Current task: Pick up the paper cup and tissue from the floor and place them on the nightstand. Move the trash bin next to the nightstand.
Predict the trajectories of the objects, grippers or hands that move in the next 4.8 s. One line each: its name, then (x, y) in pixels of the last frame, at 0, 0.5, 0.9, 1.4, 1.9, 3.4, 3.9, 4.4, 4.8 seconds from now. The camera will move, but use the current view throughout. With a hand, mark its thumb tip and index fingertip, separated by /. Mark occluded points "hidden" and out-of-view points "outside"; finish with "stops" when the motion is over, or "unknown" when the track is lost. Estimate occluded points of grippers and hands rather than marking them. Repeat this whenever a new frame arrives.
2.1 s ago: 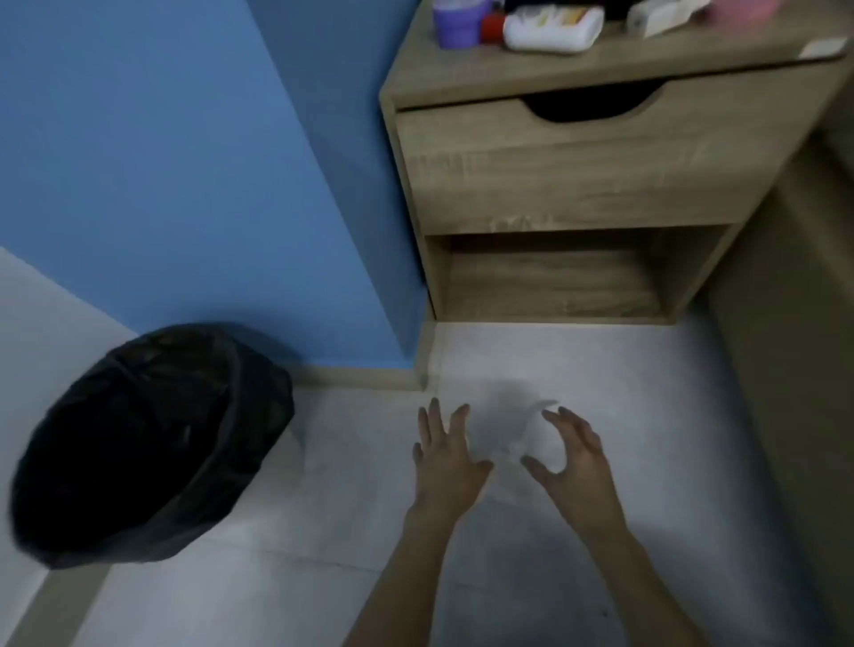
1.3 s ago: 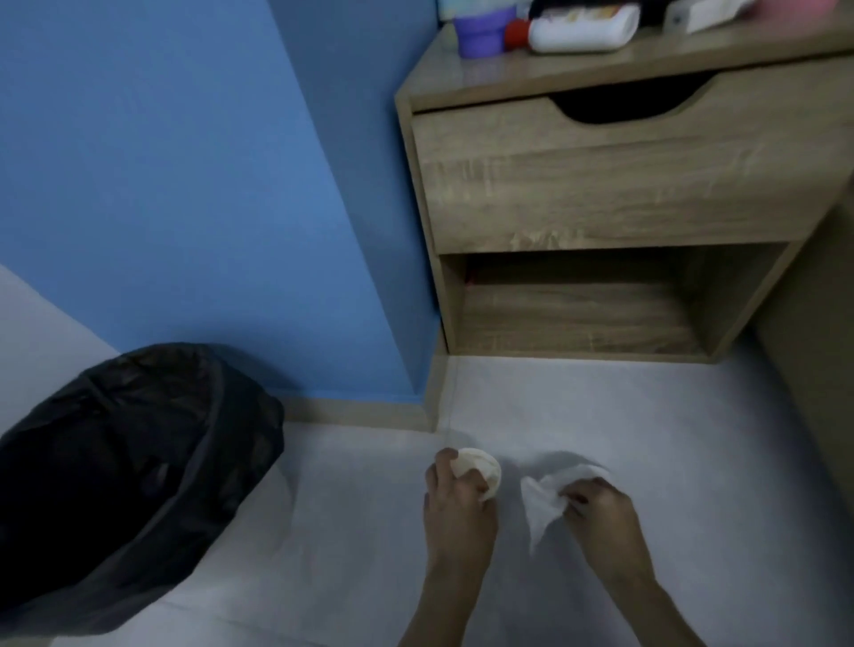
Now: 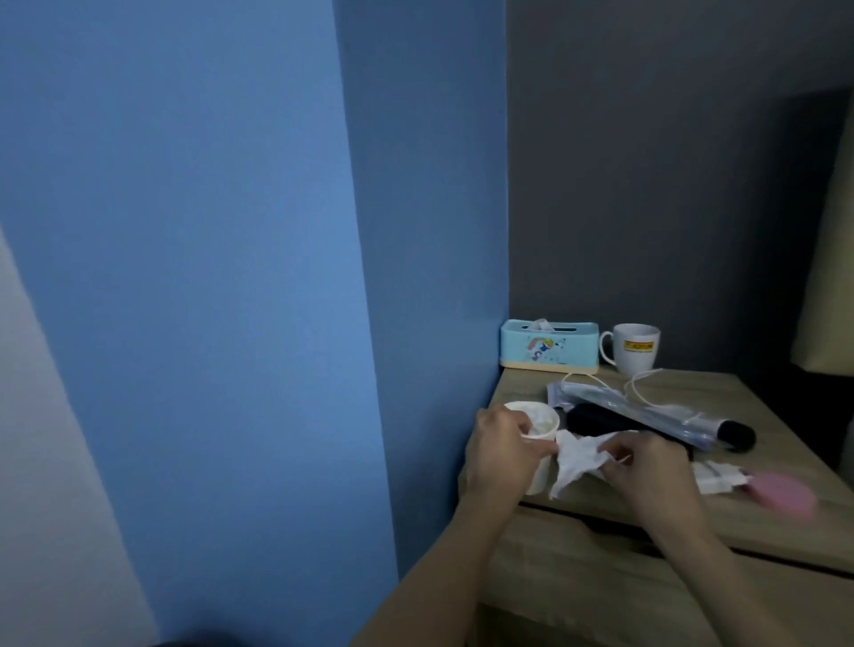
white tissue: (583, 456) (592, 442) (601, 465) (614, 478) (600, 467) stops
left hand: (557, 439)/(530, 423) (554, 430)/(531, 412) (560, 448)/(536, 401) (562, 462)/(545, 406) (556, 463)/(544, 398) (650, 473)/(628, 404) unknown
right hand: (604, 460)/(598, 451) (588, 454)/(589, 449) (597, 485)/(623, 434) (569, 487)/(564, 470) (565, 509)/(564, 488) (708, 586)/(660, 529) unknown

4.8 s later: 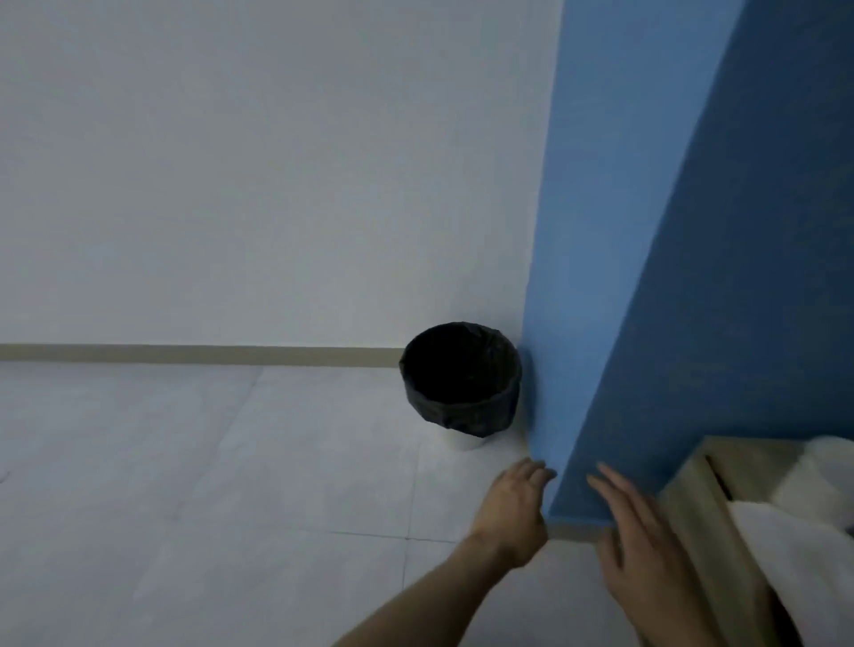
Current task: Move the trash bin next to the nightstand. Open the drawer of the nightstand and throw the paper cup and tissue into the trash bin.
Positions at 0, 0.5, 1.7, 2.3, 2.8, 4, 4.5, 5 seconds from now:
trash bin with black liner: (460, 382) (460, 382) (483, 538) outside outside stops
wooden nightstand drawer: (707, 560) (707, 560) (707, 560) (707, 560) outside outside outside outside
left hand: (523, 501)/(546, 455) (456, 423)/(463, 385) (472, 641)/(485, 604) outside/(624, 640) outside/(776, 599) outside/(639, 583) outside/(610, 575) (749, 640)/(695, 601)
right hand: (602, 508)/(585, 465) (476, 420)/(474, 385) outside (674, 640)/(667, 566) outside outside outside outside

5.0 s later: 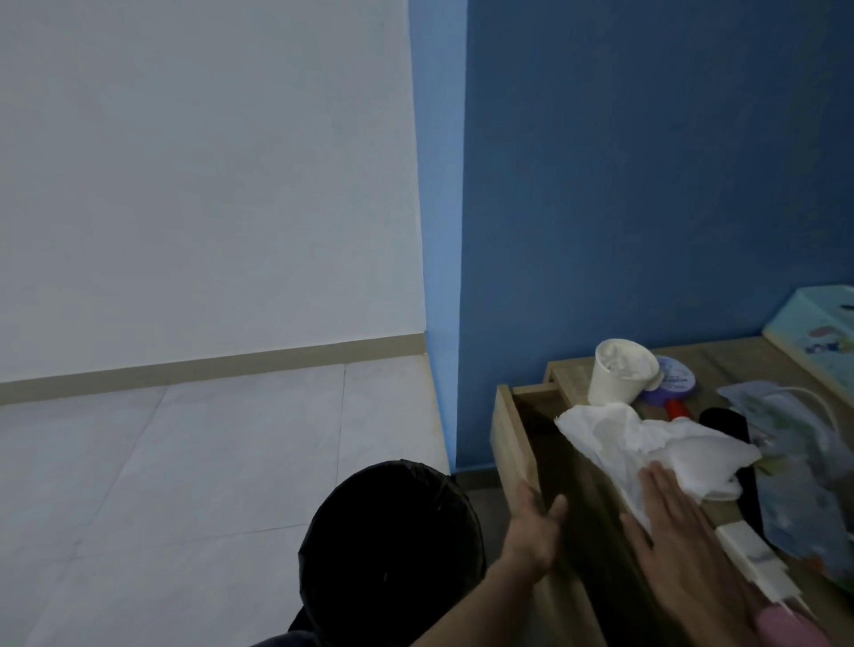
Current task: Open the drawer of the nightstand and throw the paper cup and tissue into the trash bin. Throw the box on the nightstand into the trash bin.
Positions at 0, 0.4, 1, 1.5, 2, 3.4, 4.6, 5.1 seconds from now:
white paper cup: (621, 374) (621, 374) (621, 374) (604, 375) (430, 445) hidden hidden hidden
white tissue: (650, 454) (650, 454) (671, 463) (552, 421) (387, 481) hidden hidden hidden
wooden nightstand drawer: (554, 520) (588, 528) (585, 518) stops
flat scissors package: (798, 480) (798, 480) (798, 480) (798, 480) (798, 480) (798, 480) (756, 455) (492, 443)
left hand: (569, 491)/(542, 482) (599, 443)/(603, 469) (654, 492)/(641, 457) (546, 428)/(541, 422) (352, 497)/(356, 499) (583, 443)/(586, 404) (745, 465)/(736, 436) (485, 462)/(474, 440)
right hand: (619, 507)/(642, 473) (641, 494)/(649, 491) (707, 448)/(715, 422) (615, 389)/(616, 382) (428, 487)/(425, 481) (634, 435)/(629, 408) (842, 523)/outside (563, 462)/(584, 461)

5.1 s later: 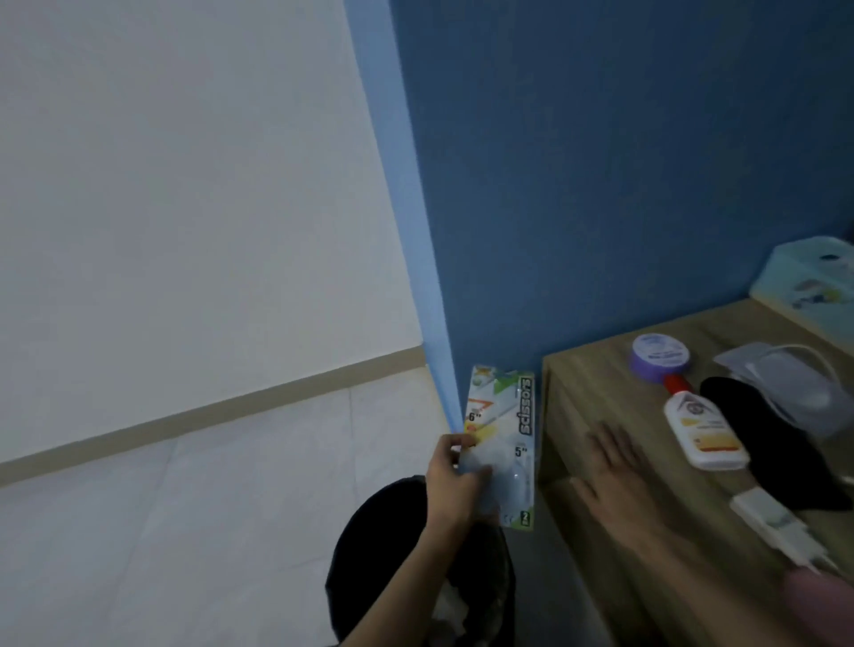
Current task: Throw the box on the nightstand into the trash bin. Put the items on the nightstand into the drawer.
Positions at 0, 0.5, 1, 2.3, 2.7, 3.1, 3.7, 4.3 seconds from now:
trash bin with black liner: (416, 567) (416, 567) (416, 567) (397, 544) (375, 466) (368, 423) (375, 424) (375, 424)
wooden nightstand drawer: (594, 520) (594, 520) (594, 520) (594, 520) (594, 520) (594, 520) (594, 520) (626, 519)
flat scissors package: (500, 446) (445, 552) (427, 576) (376, 446) stops
left hand: (493, 467)/(479, 447) (418, 581)/(418, 556) (390, 601)/(397, 579) (397, 632)/(395, 570) (363, 515)/(362, 469) (381, 491)/(374, 446) (583, 496)/(568, 462) (655, 509)/(593, 459)
right hand: (571, 455)/(593, 450) (554, 469)/(593, 441) (459, 574)/(477, 517) (395, 615)/(420, 563) (390, 505)/(397, 480) (397, 462)/(391, 426) (624, 472)/(630, 456) (669, 506)/(679, 462)

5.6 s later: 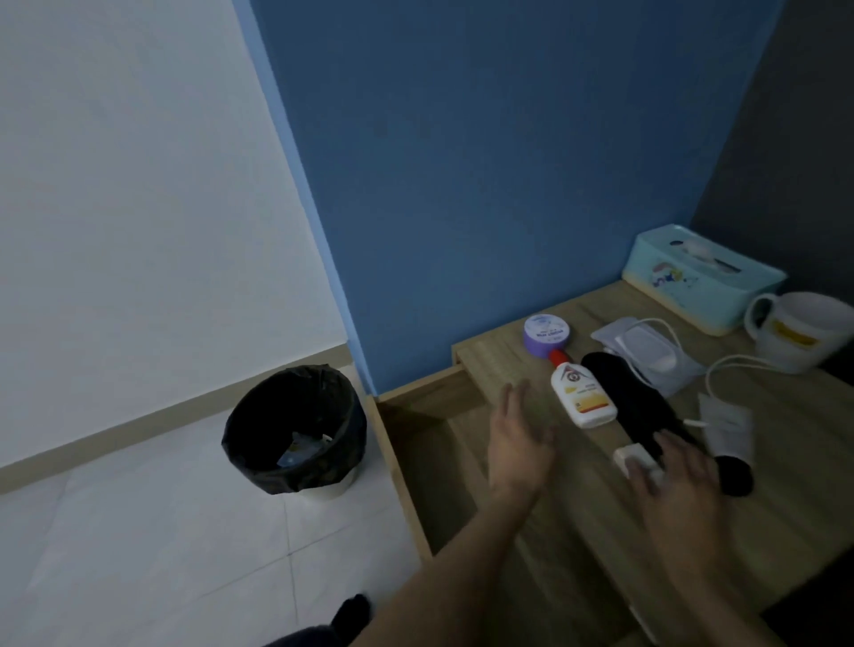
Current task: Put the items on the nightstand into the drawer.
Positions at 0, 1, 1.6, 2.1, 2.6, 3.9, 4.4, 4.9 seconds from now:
white glue bottle with red cap: (582, 392) (463, 420) (428, 471) stops
white charger plug: (636, 463) (558, 447) (469, 448) (458, 454) stops
small purple jar: (546, 335) (546, 335) (546, 335) (546, 335) (546, 335) (465, 480) (459, 495) (453, 509)
long black case: (638, 400) (638, 400) (638, 400) (638, 400) (638, 400) (491, 443) (488, 512) (477, 509)
left hand: (552, 424)/(522, 376) (501, 437)/(457, 408) (458, 468)/(427, 453) (447, 457)/(427, 459) (489, 394)/(475, 365) (480, 491)/(440, 466) unknown
right hand: (634, 462)/(659, 444) (540, 458)/(560, 436) (458, 452)/(471, 437) (447, 459)/(456, 445) (539, 417)/(541, 405) (480, 482)/(515, 450) (471, 538)/(500, 518) (478, 512)/(484, 467)

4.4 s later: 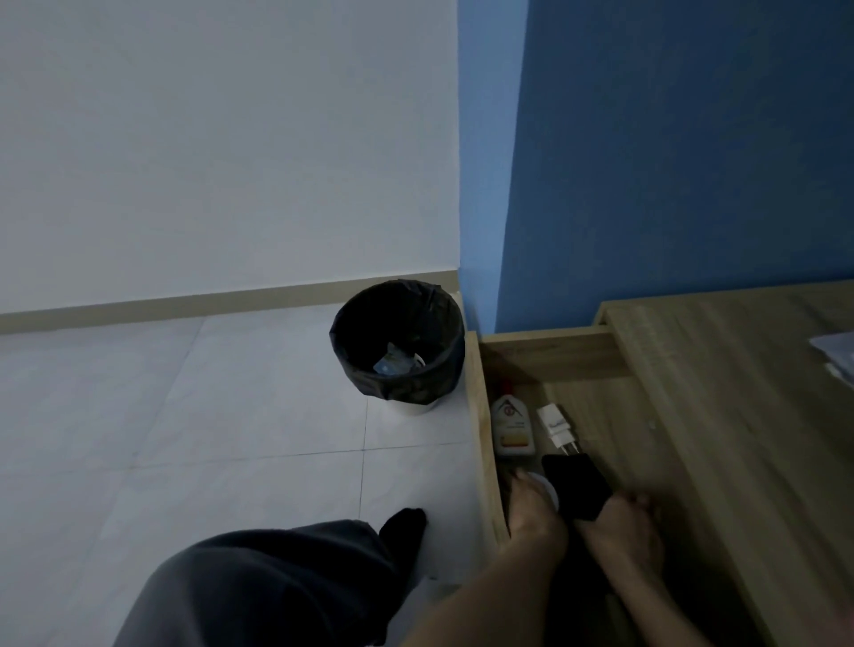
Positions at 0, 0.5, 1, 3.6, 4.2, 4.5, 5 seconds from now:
small purple jar: (568, 466) (556, 476) (544, 486) stops
long black case: (582, 491) (576, 483) (612, 486) stops
round pink pad: outside outside (831, 612) hidden hidden hidden hidden
white tube with black cap: hidden hidden outside hidden hidden hidden (698, 571)
pale wet wipes pack: (837, 354) (837, 354) (837, 354) (837, 354) outside outside (772, 419)
right hand: (571, 515)/(607, 507) (591, 494)/(610, 449) outside (847, 440)/outside outside outside (772, 474)/(806, 423)

